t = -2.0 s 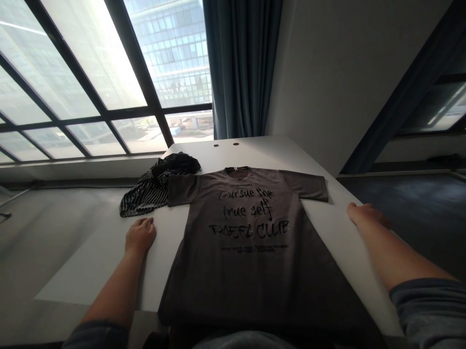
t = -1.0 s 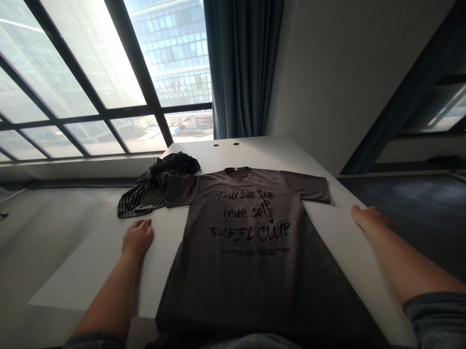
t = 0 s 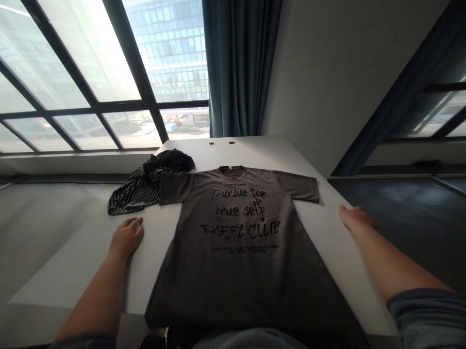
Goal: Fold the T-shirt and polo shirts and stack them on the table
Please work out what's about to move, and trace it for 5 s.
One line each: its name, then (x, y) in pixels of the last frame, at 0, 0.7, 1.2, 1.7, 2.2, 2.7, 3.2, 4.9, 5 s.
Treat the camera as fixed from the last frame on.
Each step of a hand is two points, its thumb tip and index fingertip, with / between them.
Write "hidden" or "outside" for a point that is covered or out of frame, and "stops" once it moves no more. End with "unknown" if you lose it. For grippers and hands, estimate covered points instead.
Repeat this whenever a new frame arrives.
dark grey printed T-shirt: (242, 241) (242, 241) (242, 241) (240, 241) (241, 242) (239, 243) (249, 240) (259, 237) (260, 236)
left hand: (140, 227)/(142, 218) (139, 227)/(141, 219) (142, 226)/(142, 220) (202, 201)/(199, 193) (206, 197)/(203, 189) (186, 227)/(185, 216) (201, 221)/(198, 210) (177, 292)/(174, 293) (176, 290)/(172, 292)
right hand: (341, 206)/(353, 210) (340, 205)/(353, 210) (308, 201)/(306, 193) (280, 187)/(280, 182) (302, 182)/(302, 177) (315, 177)/(314, 175) (331, 174)/(328, 173) (360, 291)/(355, 292) unknown

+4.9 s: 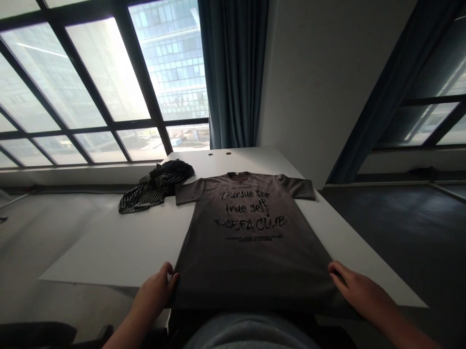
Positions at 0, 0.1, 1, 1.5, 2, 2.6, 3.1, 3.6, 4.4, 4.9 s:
dark grey printed T-shirt: (250, 235) (250, 234) (250, 237) (251, 240) (254, 244) (257, 248) (253, 236) stops
left hand: (174, 274)/(171, 276) (173, 272)/(169, 275) (216, 193)/(213, 189) (220, 189)/(216, 184) unknown

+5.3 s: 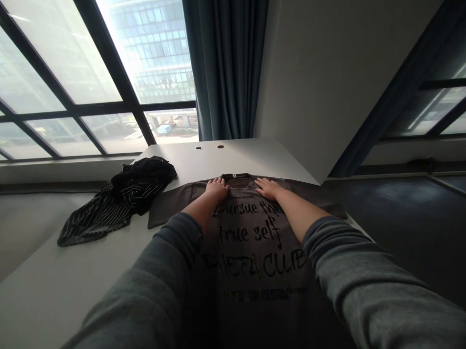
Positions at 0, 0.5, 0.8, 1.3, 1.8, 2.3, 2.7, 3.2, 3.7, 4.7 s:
left hand: (229, 187)/(225, 180) (223, 185)/(220, 178) (204, 192)/(204, 185) (183, 197)/(183, 190) (164, 212)/(164, 204) (144, 247)/(147, 235) (144, 260)/(148, 246) (181, 319)/(188, 281) outside/(199, 337) (157, 302)/(166, 280)
right hand: (255, 189)/(254, 181) (255, 185)/(254, 177) (269, 190)/(266, 181) (296, 191)/(294, 183) (317, 198)/(318, 192) (342, 213)/(341, 210) (322, 219)/(318, 210) (309, 305)/(296, 275) outside/(307, 315) (350, 285)/(335, 274)

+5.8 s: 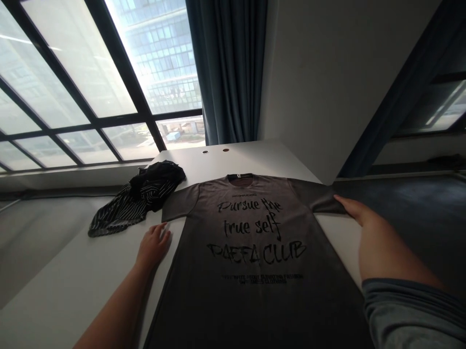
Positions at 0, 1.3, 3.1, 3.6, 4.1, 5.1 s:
right hand: (334, 196)/(330, 203) (283, 207)/(278, 205) (336, 216)/(330, 212) (334, 216)/(328, 214) stops

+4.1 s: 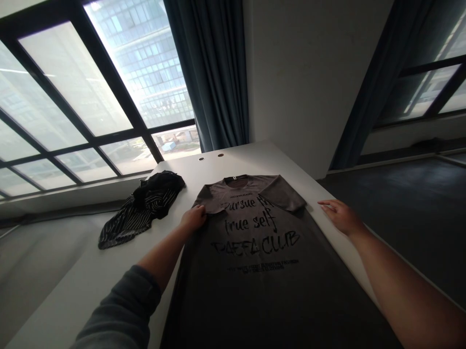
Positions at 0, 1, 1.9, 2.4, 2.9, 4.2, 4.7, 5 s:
left hand: (205, 216)/(205, 213) (210, 197)/(209, 191) (202, 189)/(203, 188) (208, 196)/(202, 190) (211, 208)/(204, 201) (179, 299)/(184, 274) (173, 331)/(179, 303) (168, 343)/(171, 317)
right hand: (322, 206)/(318, 204) (319, 205)/(316, 205) (319, 206)/(316, 206) (317, 207)/(313, 206) (304, 217)/(295, 211) (336, 277)/(322, 255) (372, 332)/(348, 298) (381, 337)/(356, 302)

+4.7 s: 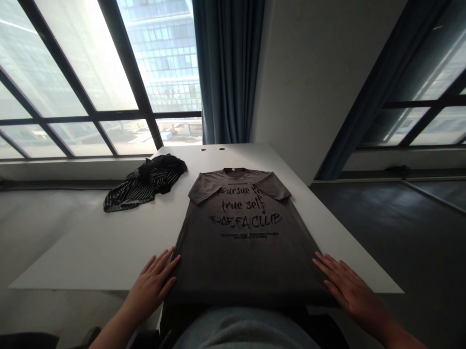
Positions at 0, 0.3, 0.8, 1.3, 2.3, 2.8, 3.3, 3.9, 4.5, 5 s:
left hand: (173, 277)/(180, 257) (169, 283)/(175, 262) (166, 285)/(168, 266) (166, 285)/(169, 265) (177, 264)/(172, 266) (188, 220)/(184, 222) (193, 198)/(189, 200) (204, 194)/(202, 193) (224, 196)/(221, 194) (221, 209)/(216, 209)
right hand: (323, 283)/(311, 261) (328, 285)/(316, 262) stops

